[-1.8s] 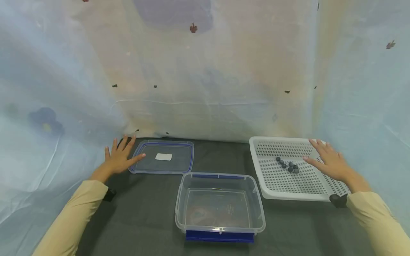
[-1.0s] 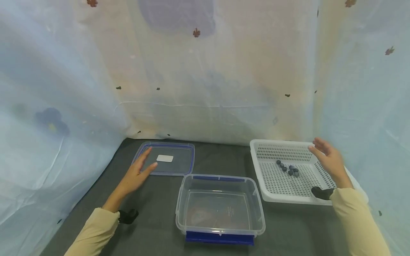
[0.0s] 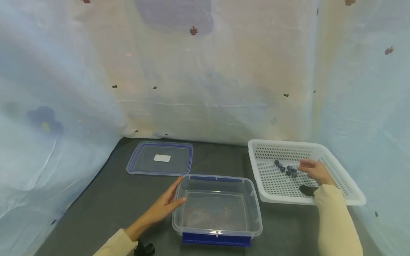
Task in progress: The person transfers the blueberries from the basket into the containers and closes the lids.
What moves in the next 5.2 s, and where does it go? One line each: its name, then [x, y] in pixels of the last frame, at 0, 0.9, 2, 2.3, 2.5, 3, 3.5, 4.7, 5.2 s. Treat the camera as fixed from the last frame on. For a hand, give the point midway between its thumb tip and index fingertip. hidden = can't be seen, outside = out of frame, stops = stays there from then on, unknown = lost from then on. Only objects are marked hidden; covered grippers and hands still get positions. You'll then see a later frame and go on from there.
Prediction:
clear plastic container with blue latches: [217, 209] [217, 205] [217, 196] [216, 194] stops
blueberry: [294, 174] [294, 174] [297, 167] [299, 158] [298, 152] [274, 145] [237, 151] [189, 181] [193, 183]
left hand: [180, 188] [182, 181] [181, 174] [181, 172] [181, 172] [181, 171] [182, 176] [182, 189] [182, 189]
right hand: [297, 165] [294, 174] [296, 167] [297, 158] [296, 152] [272, 146] [235, 153] [187, 182] [191, 185]

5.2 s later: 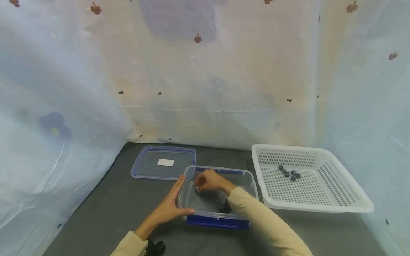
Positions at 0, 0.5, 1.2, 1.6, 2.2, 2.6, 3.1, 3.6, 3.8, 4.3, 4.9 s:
blueberry: [293, 178] [293, 178] hidden hidden hidden [286, 168] [290, 153] [282, 143] [274, 140] [235, 147] [201, 171]
right hand: [194, 189] [204, 166] [285, 145] [286, 164] [283, 172] [286, 168] [288, 154] [281, 143] [273, 140] [233, 149] [198, 173]

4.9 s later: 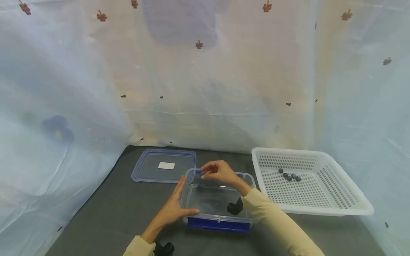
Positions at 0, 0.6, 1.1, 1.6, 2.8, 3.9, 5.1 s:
blueberry: [202, 173] [197, 188] [199, 193] stops
blueberry: [285, 175] [285, 175] [285, 175] [285, 175] [285, 175] [285, 174] [276, 139]
right hand: [199, 175] [195, 191] [198, 193] [201, 182] [284, 143] [285, 174] [275, 139]

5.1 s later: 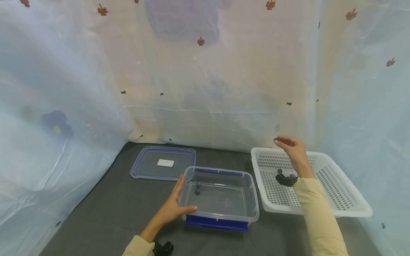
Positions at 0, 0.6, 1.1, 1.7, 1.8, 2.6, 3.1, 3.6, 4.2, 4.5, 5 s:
blueberry: [276, 139] [228, 148] [202, 175] [201, 190] [202, 192] [207, 191] [210, 191] stops
right hand: [275, 139] [227, 149] [199, 177] [198, 192] [199, 193] [200, 189] [210, 168] [237, 150] [280, 137] [291, 146] [295, 169]

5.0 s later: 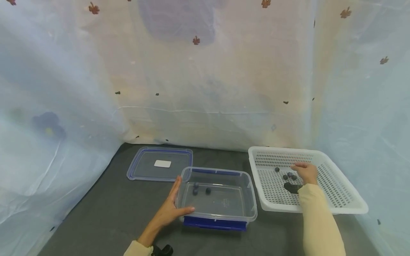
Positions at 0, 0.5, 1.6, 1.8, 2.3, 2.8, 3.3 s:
blueberry: [294, 177] [293, 177] [294, 172] [296, 165] [294, 151] [285, 148] [259, 147]
right hand: [292, 167] [293, 177] [293, 172] [295, 164] [293, 151] [284, 149] [256, 148]

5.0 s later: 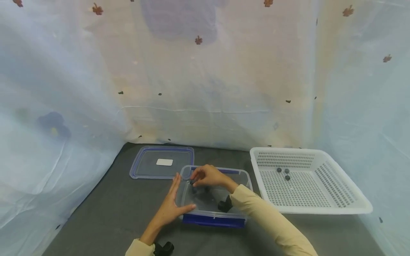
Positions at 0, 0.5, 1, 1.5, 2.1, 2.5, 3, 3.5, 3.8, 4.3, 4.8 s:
blueberry: [192, 182] [188, 191] [183, 196] stops
right hand: [190, 184] [186, 190] [186, 190] [189, 180] [221, 156] [260, 143] [281, 146] [286, 161] [289, 171] [286, 178] [287, 173]

